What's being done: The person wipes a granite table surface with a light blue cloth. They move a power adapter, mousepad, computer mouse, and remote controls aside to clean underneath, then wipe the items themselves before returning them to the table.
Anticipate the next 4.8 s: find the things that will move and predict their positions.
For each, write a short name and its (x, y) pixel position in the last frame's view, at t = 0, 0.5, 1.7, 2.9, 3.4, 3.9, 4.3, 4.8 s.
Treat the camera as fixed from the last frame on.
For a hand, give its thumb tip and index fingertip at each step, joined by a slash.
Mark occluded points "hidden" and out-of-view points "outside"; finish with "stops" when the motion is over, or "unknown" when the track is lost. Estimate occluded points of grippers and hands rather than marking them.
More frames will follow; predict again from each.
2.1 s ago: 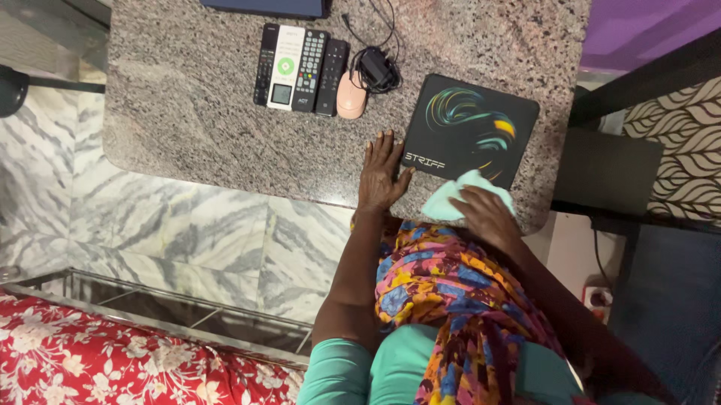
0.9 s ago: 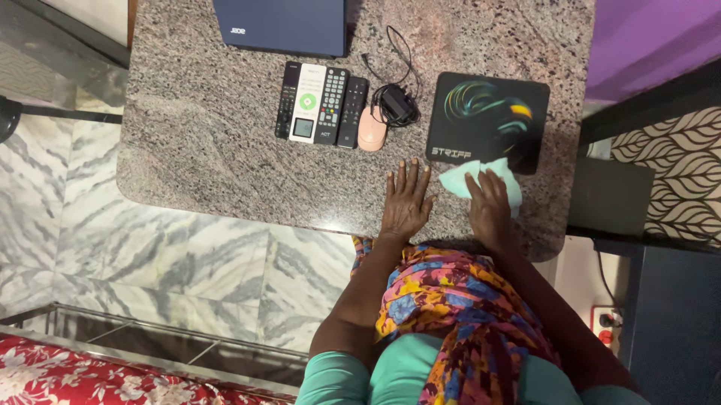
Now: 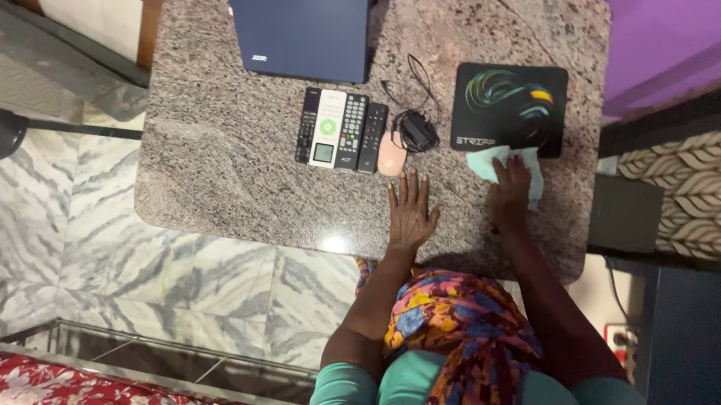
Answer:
light blue cloth: (507, 169) (551, 133) (514, 119) (479, 196) stops
black Striff mousepad: (509, 109) (509, 109) (519, 81) (520, 81) (520, 81) (520, 86) (511, 86) (507, 93)
black power adapter with cable: (416, 130) (416, 130) (416, 130) (419, 126) (408, 140) (407, 146) stops
left hand: (441, 205)/(424, 177) (440, 203)/(424, 174) (442, 197)/(425, 169) (442, 201)/(426, 172) (439, 197)/(424, 174) (440, 200)/(426, 176) (439, 201)/(426, 177) (479, 171)/(472, 144)
right hand: (496, 182)/(496, 161) (556, 147)/(563, 130) (498, 133)/(499, 101) (414, 116)/(419, 93) (405, 133)/(413, 107) (545, 120)/(579, 96) (536, 114)/(558, 96) (538, 116)/(542, 111)

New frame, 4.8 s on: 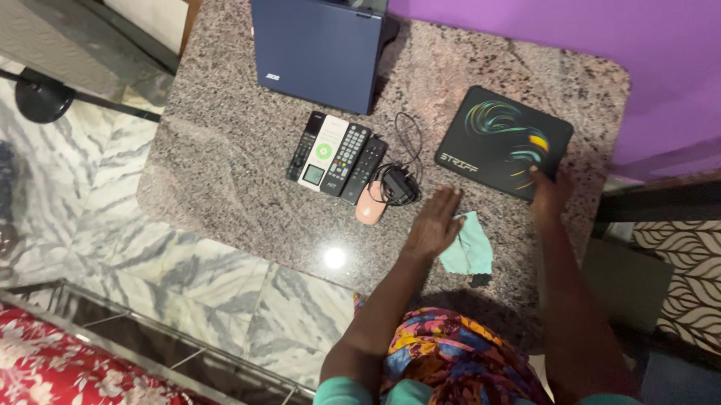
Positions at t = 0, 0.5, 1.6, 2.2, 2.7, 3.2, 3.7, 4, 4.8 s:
light blue cloth: (465, 246) (465, 246) (465, 246) (465, 246) (465, 246) (465, 246) (465, 247) (469, 228) (505, 229)
black Striff mousepad: (504, 144) (503, 144) (484, 104) (454, 55) (458, 74) (455, 79) stops
left hand: (461, 220)/(457, 192) (452, 183)/(442, 157) (455, 173)/(441, 151) (458, 170)/(441, 149) (459, 169)/(441, 146) (454, 169)/(442, 148) (449, 177)/(446, 158) (450, 221)/(447, 201) (411, 245)/(406, 221)
right hand: (533, 171)/(539, 165) (533, 171)/(541, 165) (498, 127)/(499, 110) (472, 86)/(476, 69) (486, 102)/(487, 83) (472, 144)/(489, 111) (444, 249)/(454, 216) (444, 238)/(452, 208) (494, 254)/(503, 228)

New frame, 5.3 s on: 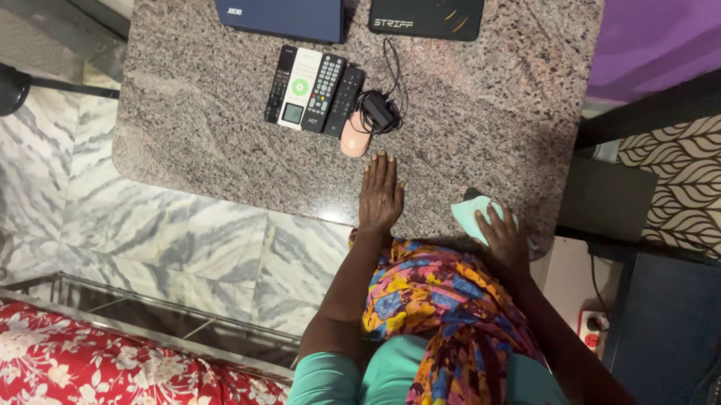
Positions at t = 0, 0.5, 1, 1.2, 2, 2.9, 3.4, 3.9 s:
light blue cloth: (480, 218) (550, 134) (489, 179) (484, 154) (472, 135) (467, 134) (466, 131) (468, 127)
black power adapter with cable: (377, 111) (377, 111) (377, 111) (377, 111) (381, 106) (403, 61) outside outside
left hand: (400, 183)/(391, 157) (403, 185)/(393, 160) (403, 182)/(393, 158) (403, 182)/(392, 157) (397, 130)/(396, 85) (420, 86)/(422, 51) (407, 20)/outside (412, 33)/outside
right hand: (475, 241)/(481, 210) (524, 149)/(544, 122) (474, 196)/(483, 168) (468, 172)/(479, 143) (454, 149)/(468, 123) (451, 151)/(463, 122) (449, 148)/(463, 120) (451, 143)/(465, 114)

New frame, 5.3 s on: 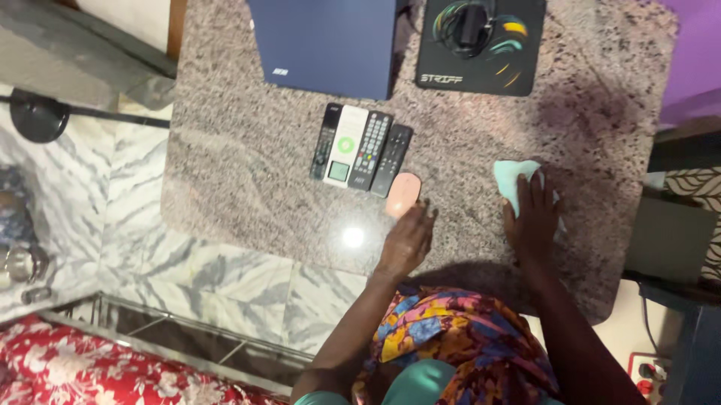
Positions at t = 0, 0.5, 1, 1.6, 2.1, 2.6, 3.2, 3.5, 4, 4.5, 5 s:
light blue cloth: (524, 186) (527, 197) (526, 194) (477, 191) (485, 169) (490, 195) (483, 152) (485, 180) (480, 178) (498, 181) (471, 142)
pink computer mouse: (402, 195) (428, 208) (442, 179) (443, 172) (444, 174) (442, 172) (449, 174) (444, 172) (443, 176) (443, 172) (448, 177)
left hand: (430, 230)/(434, 210) (431, 232)/(425, 212) (446, 201)/(427, 174) (446, 195)/(428, 169) (450, 197)/(431, 170) (445, 194)/(428, 167) (445, 199)/(435, 169) (445, 195)/(429, 167) (445, 199)/(430, 170) (443, 195)/(426, 166) (435, 198)/(439, 171)
right hand: (506, 204)/(522, 179) (508, 214)/(525, 189) (508, 212)/(526, 186) (460, 207)/(463, 179) (474, 179)/(475, 157) (483, 204)/(478, 189) (476, 168)/(467, 150) (476, 194)/(470, 176) (475, 197)/(471, 176) (490, 197)/(483, 178) (478, 147)/(470, 136)

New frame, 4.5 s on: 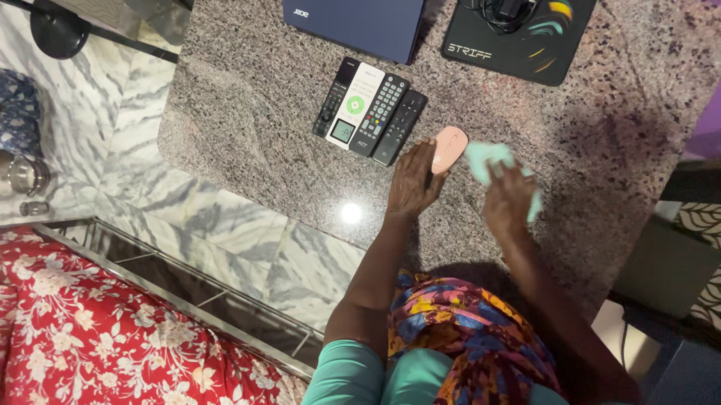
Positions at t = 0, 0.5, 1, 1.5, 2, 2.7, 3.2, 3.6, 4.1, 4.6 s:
light blue cloth: (500, 170) (482, 123) (476, 153) (469, 163) (465, 195) (465, 189) (561, 150) (565, 151) (565, 150) (558, 148)
pink computer mouse: (447, 149) (452, 154) (456, 161) (446, 171) (446, 167) (445, 168) (448, 171) (454, 180) (468, 178) (494, 109)
left hand: (443, 171)/(432, 139) (434, 173)/(444, 145) (441, 169)/(444, 143) (460, 198)/(438, 144) (455, 187)/(439, 140) (450, 191)/(437, 141) (463, 197)/(440, 147) (447, 174)/(439, 157) (451, 190)/(467, 156) (489, 127)/(478, 96)
right hand: (488, 184)/(486, 164) (488, 130)/(483, 118) (484, 161)/(479, 148) (471, 178)/(469, 154) (469, 212)/(458, 190) (472, 210)/(461, 188) (545, 170)/(556, 146) (545, 168)/(560, 140) (548, 166)/(559, 139) (542, 167)/(553, 138)

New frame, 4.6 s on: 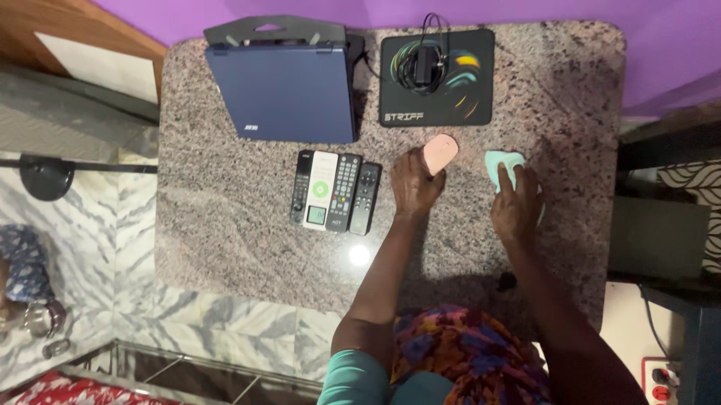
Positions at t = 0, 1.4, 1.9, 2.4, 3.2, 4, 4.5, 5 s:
light blue cloth: (509, 173) (506, 169) (507, 176) (491, 217) (488, 232) (492, 238) (413, 235) (428, 214)
pink computer mouse: (438, 154) (460, 82) stops
slim black remote control: (365, 198) (365, 198) (365, 198) (362, 193) (418, 228) (421, 222) (427, 221) (412, 223)
left hand: (440, 171)/(420, 147) (442, 203)/(432, 173) (393, 272)/(386, 252) (372, 241)/(362, 229) (413, 261)/(398, 240) (413, 255)/(403, 242) (409, 251)/(399, 234) (408, 252)/(400, 240)
right hand: (501, 194)/(502, 166) (501, 187)/(504, 161) (495, 196)/(503, 168) (483, 231)/(488, 209) (485, 243)/(482, 224) (493, 241)/(490, 226) (432, 248)/(409, 237) (431, 227)/(426, 206)

